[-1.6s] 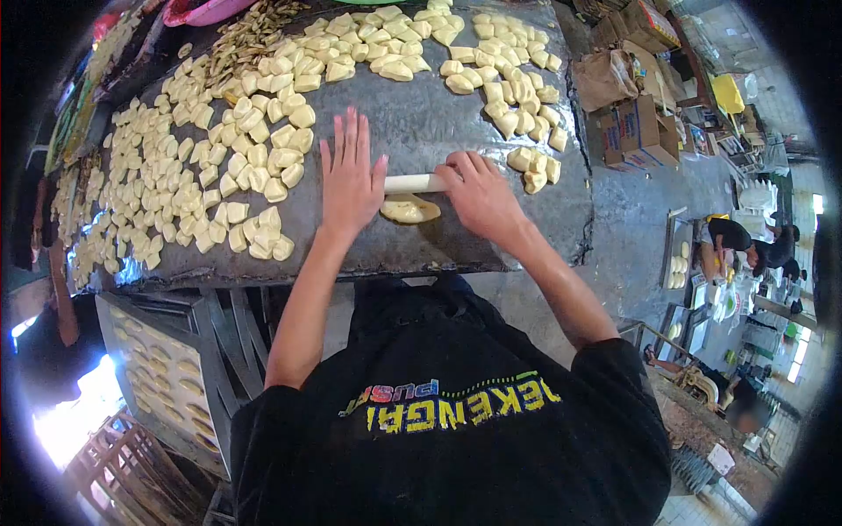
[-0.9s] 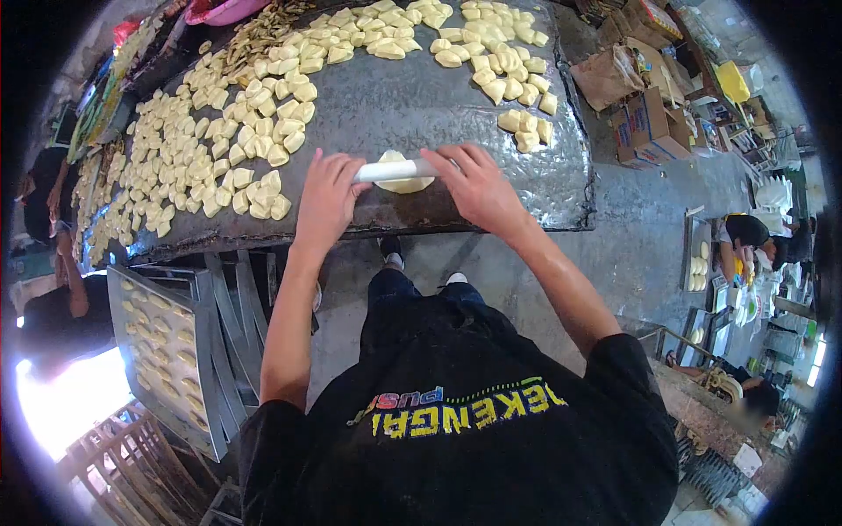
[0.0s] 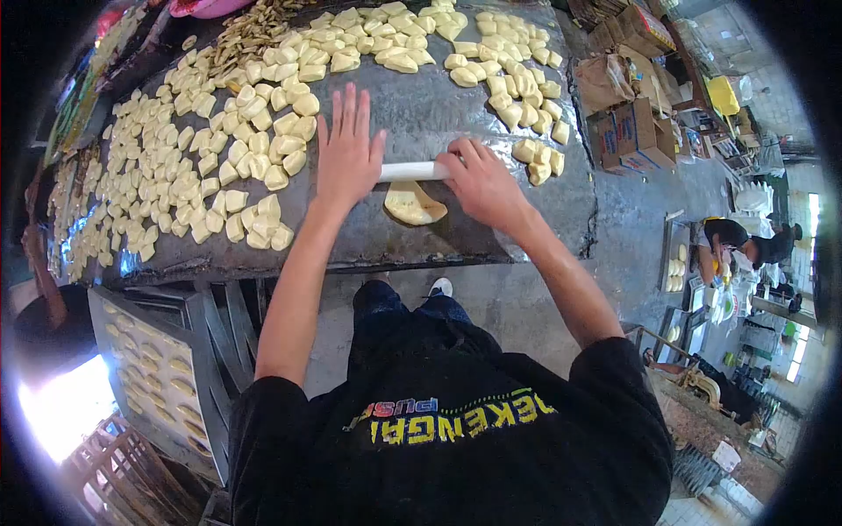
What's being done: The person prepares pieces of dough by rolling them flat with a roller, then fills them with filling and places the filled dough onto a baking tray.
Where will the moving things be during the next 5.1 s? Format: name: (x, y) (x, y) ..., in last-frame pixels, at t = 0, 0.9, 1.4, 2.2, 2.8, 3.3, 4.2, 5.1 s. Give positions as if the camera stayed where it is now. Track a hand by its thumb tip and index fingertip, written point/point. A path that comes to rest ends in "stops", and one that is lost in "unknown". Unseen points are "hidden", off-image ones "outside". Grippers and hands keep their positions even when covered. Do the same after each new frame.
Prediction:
white rolling pin: (410, 171) (403, 185) (406, 188) (415, 73) stops
filled dough piece: (413, 204) (413, 204) (413, 204) (411, 200) (406, 139) (441, 159) (543, 212) (543, 212)
left hand: (381, 131)/(360, 89) (384, 220)/(385, 190) (388, 236)/(388, 203) (393, 216)/(385, 203) (346, 82)/(332, 54) (355, 209)/(327, 173) (326, 178)/(318, 150) (429, 229)/(419, 208)
right hand: (454, 181)/(442, 156) (463, 219)/(450, 193) (480, 220)/(462, 192) (443, 215)/(446, 206) (450, 85)/(454, 80) (476, 165)/(472, 145) (515, 109)/(517, 102) (438, 230)/(435, 212)

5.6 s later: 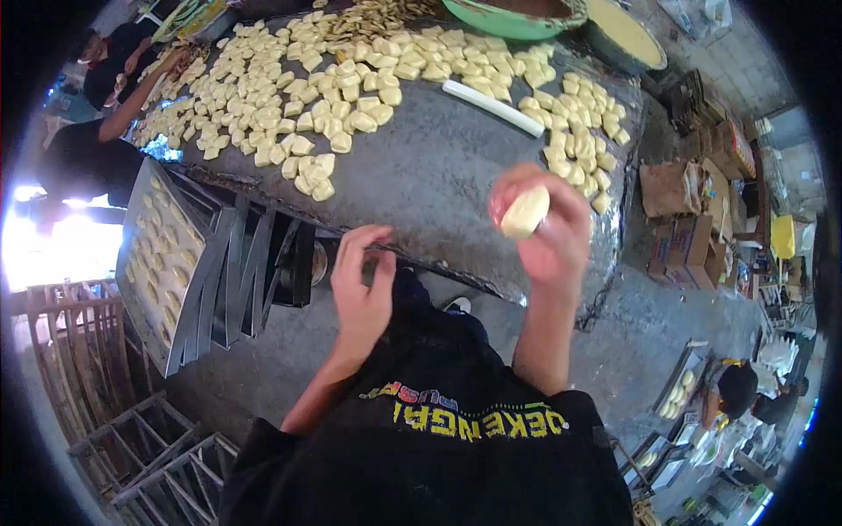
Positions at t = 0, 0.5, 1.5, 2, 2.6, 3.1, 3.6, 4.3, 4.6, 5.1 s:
small dough lump: (525, 212) (394, 127) stops
pale dough piece: hidden (329, 130) (485, 63) (439, 100) (398, 139) (411, 237) (305, 144) (285, 123) (289, 120) (352, 175)
banana slice: hidden hidden hidden hidden hidden hidden hidden (413, 34) (390, 14) (358, 172)
left hand: (387, 255)/(386, 231) (307, 140)/(307, 119) (445, 156)/(403, 88) (346, 143)/(352, 128) (374, 141)/(402, 142) (390, 226)/(405, 223) (296, 148)/(317, 145) (283, 131)/(302, 128) (284, 126)/(308, 125) (347, 169)/(371, 167)
right hand: (532, 228)/(506, 197) (336, 140)/(337, 132) (553, 76)/(505, 55) outside (416, 132)/(399, 145) (439, 240)/(419, 233) (411, 26)/(412, 22) (414, 37)/(423, 35) (387, 16)/(398, 13) (383, 201)/(362, 168)

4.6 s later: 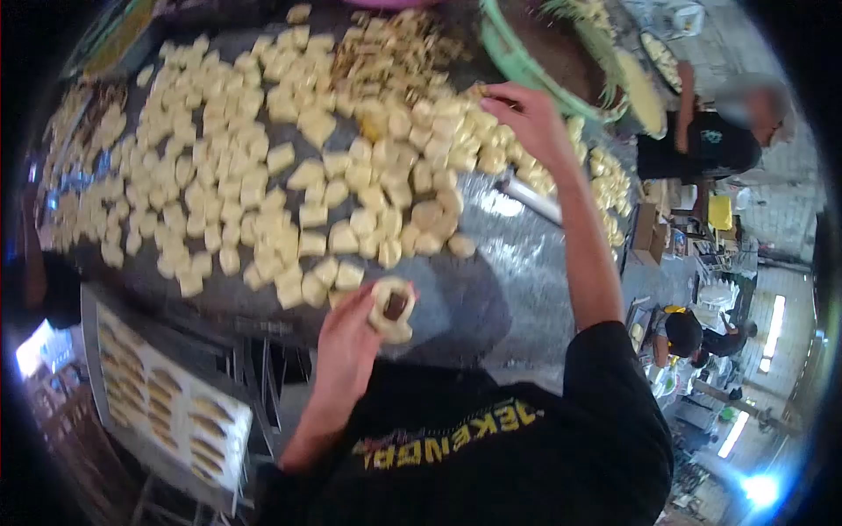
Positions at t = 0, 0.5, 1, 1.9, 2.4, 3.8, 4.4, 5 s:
white rolling pin: (538, 203) (538, 203) (538, 203) (538, 203) (538, 203) (539, 230) (506, 316) (515, 280)
pale dough piece: (392, 304) (482, 355) (534, 372) (493, 325) (522, 359) (494, 315) stops
banana slice: (476, 93) (514, 371) (564, 387) hidden hidden hidden hidden hidden
left hand: (366, 296)/(392, 283) (487, 358)/(500, 344) (557, 385)/(560, 372) (512, 330)/(512, 316) (542, 377)/(543, 365) (490, 353)/(497, 329) (491, 329)/(500, 299) (522, 250)/(530, 213)
right hand: (479, 102)/(482, 91) (528, 382)/(527, 376) (562, 409)/(565, 408) (526, 342)/(535, 330) (558, 374)/(555, 363) (559, 260)/(561, 245) (528, 326)/(533, 302) (541, 254)/(558, 225)

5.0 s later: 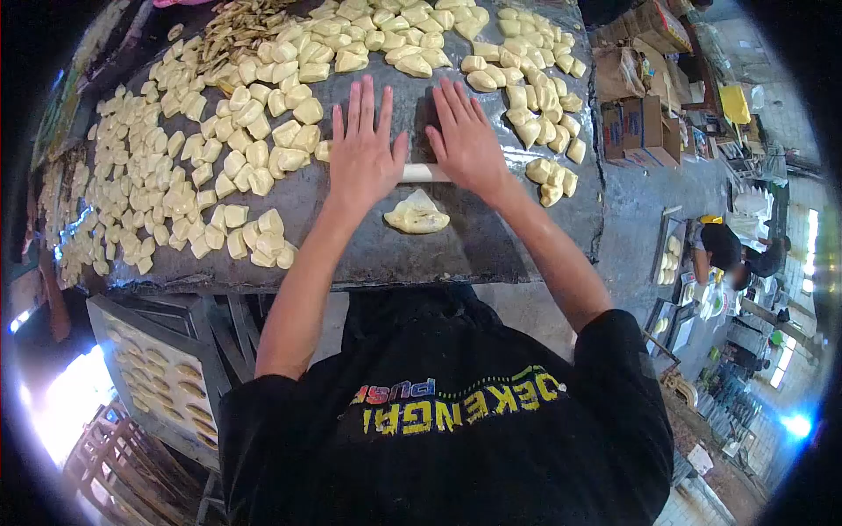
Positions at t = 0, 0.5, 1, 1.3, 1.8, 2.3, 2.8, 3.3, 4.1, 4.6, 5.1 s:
white rolling pin: (418, 172) (420, 206) (414, 211) (413, 228) (416, 229) (412, 224) (447, 182) (490, 104) stops
pale dough piece: (416, 216) (416, 216) (416, 216) (416, 216) (416, 216) (416, 216) (416, 216) (416, 231) (416, 169) (496, 192) (551, 236)
left hand: (401, 132)/(387, 87) (390, 195)/(375, 152) (383, 236)/(385, 208) (384, 252)/(384, 223) (385, 250)/(383, 221) (378, 251)/(386, 226) (394, 278)/(394, 249) (402, 264)/(396, 252) (351, 89)/(342, 54) (354, 272)/(329, 242) (382, 254)/(370, 218)
right hand: (432, 130)/(440, 89) (463, 236)/(455, 207) (468, 239)/(453, 211) (468, 251)/(455, 224) (469, 249)/(457, 224) (469, 249)/(451, 226) (504, 231)/(497, 206) (449, 258)/(453, 248) (460, 113)/(465, 102) (530, 220)/(529, 202) (594, 226)/(597, 218)

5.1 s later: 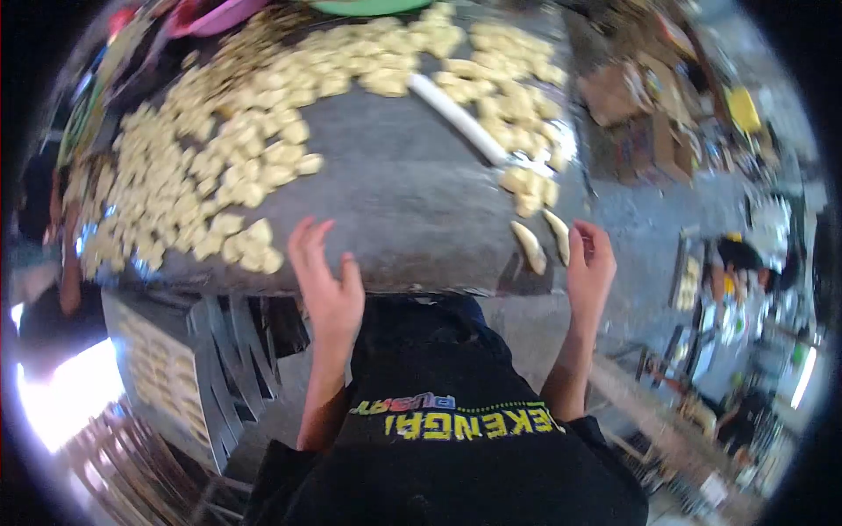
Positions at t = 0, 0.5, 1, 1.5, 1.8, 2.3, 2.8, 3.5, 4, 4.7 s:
pale dough piece: hidden (282, 132) (333, 237) (440, 332) (263, 102) (296, 74) (319, 58) (375, 280) (240, 223) (247, 203)
left hand: (342, 258)/(328, 223) (221, 263)/(206, 242) (341, 247)/(328, 219) (487, 315)/(485, 293) (317, 213)/(276, 151) (244, 204)/(245, 189) (289, 176)/(303, 159) (347, 270)/(369, 261) (236, 236)/(246, 214) (237, 219)/(255, 194)
right hand: (571, 232)/(576, 225) (291, 135)/(302, 121) (348, 241)/(345, 219) (468, 314)/(450, 318) (370, 61)/(291, 74) outside (336, 16)/(323, 53) (418, 289)/(400, 274) (287, 36)/(285, 29) (277, 98)/(277, 97)

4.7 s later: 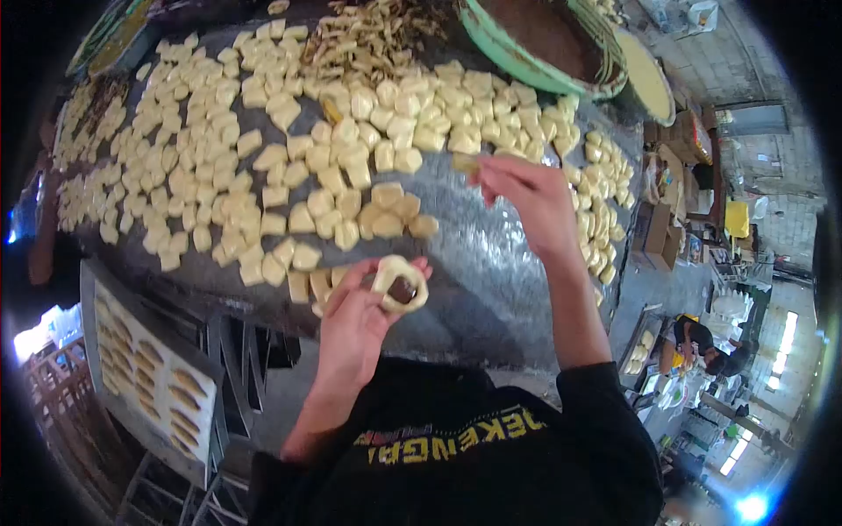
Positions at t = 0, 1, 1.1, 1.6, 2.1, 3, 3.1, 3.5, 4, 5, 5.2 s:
white rolling pin: (564, 229) (564, 229) (564, 229) (564, 229) (564, 229) (564, 229) (564, 229) (547, 255) (495, 303) (505, 289) (497, 310)
pale dough piece: (400, 284) (512, 382) (501, 365) (472, 337) (512, 378) (493, 308) stops
left hand: (377, 295)/(392, 263) (520, 386)/(518, 370) (506, 365)/(501, 349) (464, 331)/(469, 321) (499, 381)/(506, 365) (464, 331)/(472, 299) (466, 328)/(473, 297) (463, 333)/(468, 303) (470, 310)/(487, 277) (497, 251)/(509, 214) (475, 292)/(483, 257)
right hand: (482, 182)/(470, 171) (518, 383)/(525, 369) (507, 375)/(513, 360) (486, 342)/(486, 327) (531, 379)/(526, 367) (509, 336)/(518, 312) (533, 311)/(552, 287) (559, 286)/(567, 269) (512, 318)/(519, 291) (526, 313)/(532, 295) (518, 342)/(533, 317)

